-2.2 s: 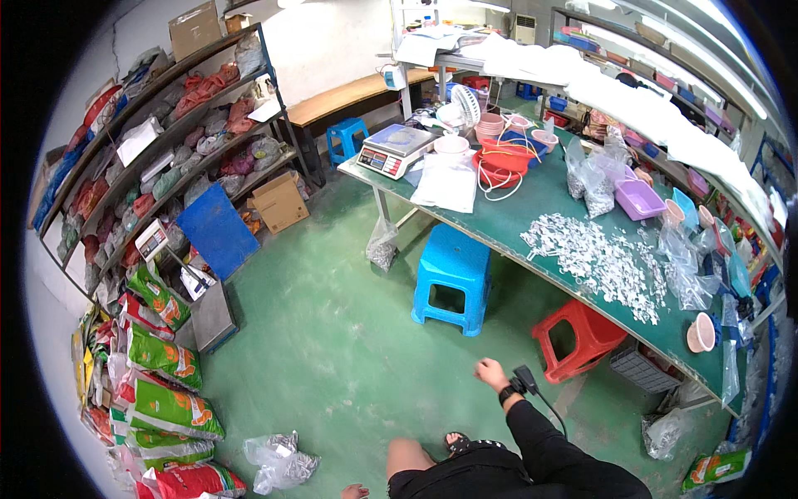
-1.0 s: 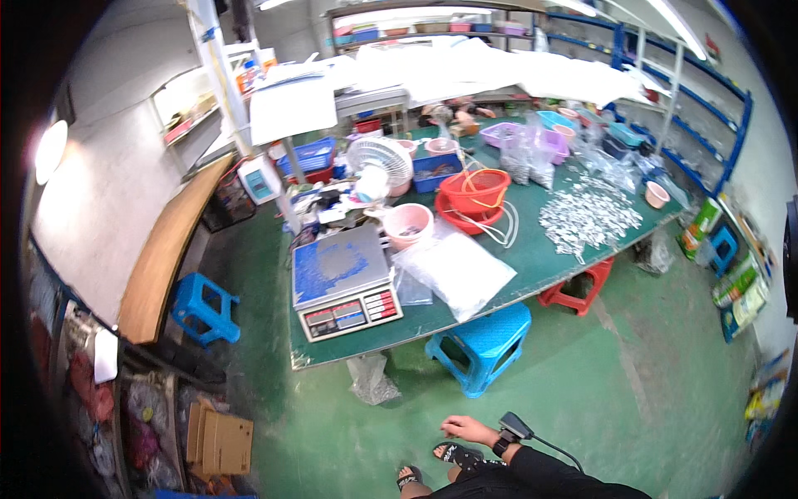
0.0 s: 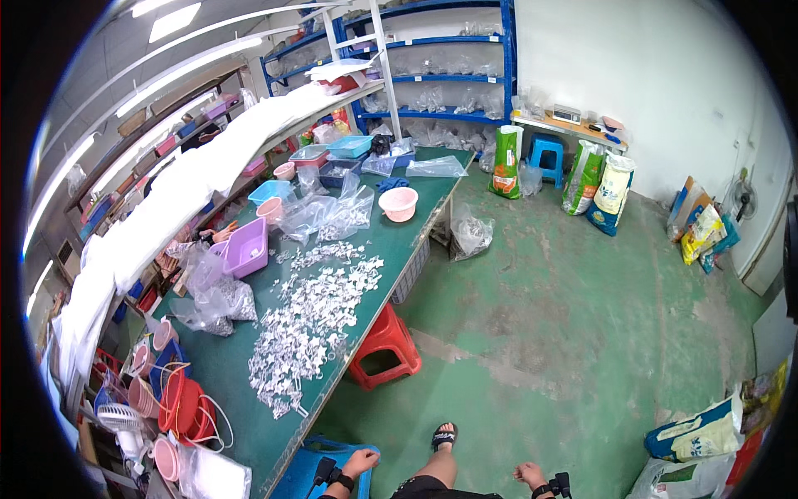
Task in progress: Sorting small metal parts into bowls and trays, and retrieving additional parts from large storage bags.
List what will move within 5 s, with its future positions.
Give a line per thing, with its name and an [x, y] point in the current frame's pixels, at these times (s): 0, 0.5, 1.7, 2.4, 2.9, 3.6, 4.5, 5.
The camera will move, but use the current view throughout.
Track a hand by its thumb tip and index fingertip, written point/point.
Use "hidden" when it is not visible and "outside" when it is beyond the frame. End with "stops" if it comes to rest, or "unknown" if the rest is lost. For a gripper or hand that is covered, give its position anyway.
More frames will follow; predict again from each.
blue marker pen: hidden hidden [385, 161] [448, 219] [363, 346] outside hidden hidden
left hand: [378, 455]/[377, 459] [462, 227]/[462, 232] [402, 146]/[399, 149] [534, 157]/[533, 150] unknown
right hand: [519, 467]/[514, 471] [561, 402]/[560, 408] [487, 178]/[485, 182] [446, 221]/[453, 229] [364, 353]/[377, 358] outside unknown

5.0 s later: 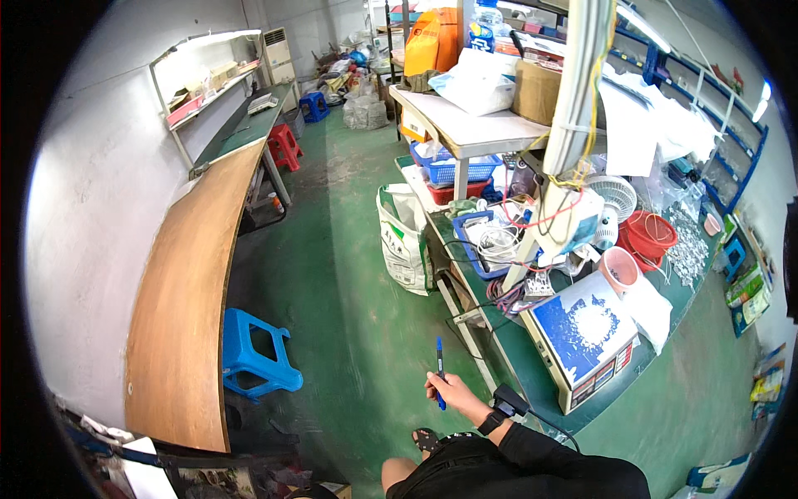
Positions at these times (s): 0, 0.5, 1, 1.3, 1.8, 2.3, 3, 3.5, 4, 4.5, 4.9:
blue marker pen: [440, 372] [374, 279] [368, 202] [358, 161] [349, 115] [343, 87] [358, 83] [348, 81] [353, 74] [368, 69] [379, 65]
right hand: [431, 375]/[429, 389] [366, 275]/[360, 289] [362, 210]/[364, 209] [310, 157]/[312, 157] [342, 114]/[344, 118] [348, 82]/[349, 84] [362, 81]/[360, 85] [352, 78]/[353, 80] [356, 72]/[357, 74] [371, 67]/[372, 67] [381, 65]/[382, 66]

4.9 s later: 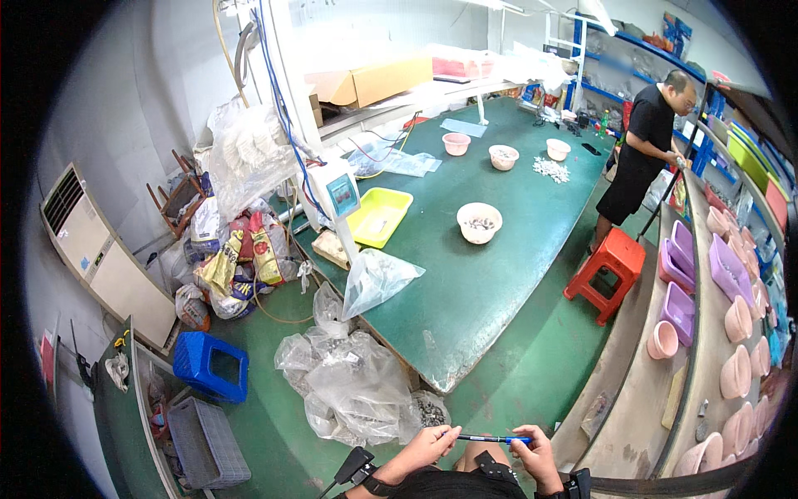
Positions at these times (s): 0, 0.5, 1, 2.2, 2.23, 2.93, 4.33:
blue marker pen: [491, 438] [545, 335] [570, 273] [621, 212] [620, 208] [601, 180] [592, 167]
left hand: [458, 431]/[452, 447] [518, 326]/[515, 349] [548, 266]/[548, 283] [607, 203]/[607, 208] [605, 201]/[606, 206] [588, 178]/[592, 185] [534, 193]/[528, 191]
right hand: [513, 442]/[513, 439] [565, 334]/[566, 330] [589, 272]/[588, 273] [630, 213]/[629, 214] [629, 210]/[628, 210] [608, 179]/[606, 180] [598, 166]/[597, 167]

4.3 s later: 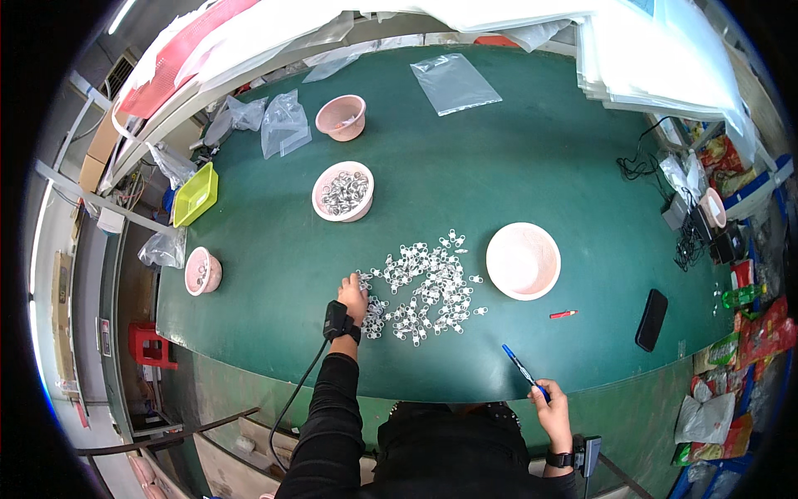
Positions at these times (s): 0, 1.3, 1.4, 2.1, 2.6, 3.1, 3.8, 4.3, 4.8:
blue marker pen: [525, 373] [615, 362] [631, 364] [641, 368] [668, 383] [701, 373] [712, 333] [715, 332] [685, 372]
pile of small metal parts: [421, 289] [403, 281] [400, 287] [421, 304] stops
left hand: [363, 290]/[358, 278] [404, 313]/[398, 299] [409, 313]/[401, 299] [631, 337]/[622, 366] [665, 362]/[654, 376] [700, 352]/[692, 367] [709, 321]/[704, 339] [707, 334]/[708, 351] [682, 392]/[685, 399]
right hand: [536, 389]/[537, 386] [617, 385]/[620, 376] [636, 382]/[637, 376] [657, 375]/[651, 372] [675, 393]/[673, 391] [705, 380]/[702, 379] [717, 329]/[712, 342] [721, 328]/[719, 324] [710, 292]/[706, 289]

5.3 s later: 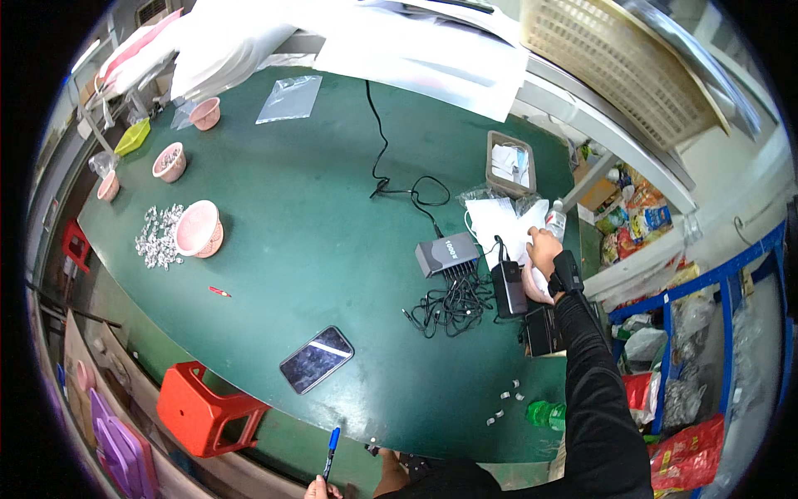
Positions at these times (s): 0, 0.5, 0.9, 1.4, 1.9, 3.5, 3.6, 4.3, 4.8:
blue marker pen: [329, 457] [334, 456] [333, 457] [349, 491] outside [235, 468] [234, 472] [234, 487] [256, 488]
red plastic stool: [203, 409] [203, 409] [203, 409] [203, 409] [203, 409] [203, 409] [203, 409] [211, 396] [215, 372]
small white paper slip: [534, 220] [542, 210] [512, 208] hidden hidden hidden hidden hidden hidden
left hand: [320, 480]/[334, 493] [327, 481]/[343, 489] [324, 483]/[339, 494] outside outside [237, 466]/[245, 476] [237, 469]/[244, 478] [241, 484]/[244, 491] [262, 489]/[264, 496]
right hand: [530, 245]/[533, 236] [551, 197]/[554, 191] [537, 243]/[532, 221] [442, 385]/[425, 362] [391, 431]/[363, 422] [219, 375]/[216, 368] [218, 369]/[217, 362] [232, 358]/[239, 369] [236, 346]/[240, 349]

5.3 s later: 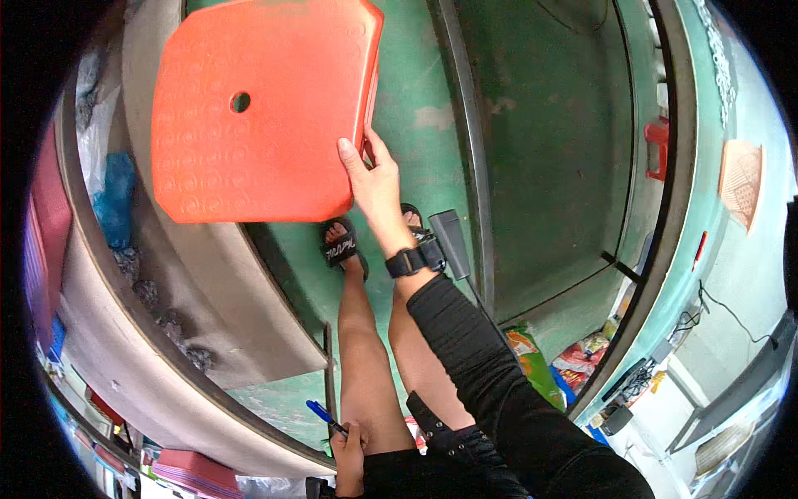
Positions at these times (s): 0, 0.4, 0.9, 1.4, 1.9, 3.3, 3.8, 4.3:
blue marker pen: [327, 418] [329, 423] [316, 413] [356, 393] [310, 394] [273, 371] [265, 373] [257, 379]
left hand: [353, 422]/[357, 438] [358, 425]/[363, 440] [346, 418]/[354, 434] [374, 404]/[382, 412] [337, 407]/[349, 417] [298, 388]/[316, 388] [293, 393]/[311, 389] [287, 395]/[305, 393]
right hand: [345, 151]/[365, 133] [435, 278]/[436, 271] [491, 311]/[488, 310] [494, 321]/[492, 324] [478, 292]/[470, 295] unknown

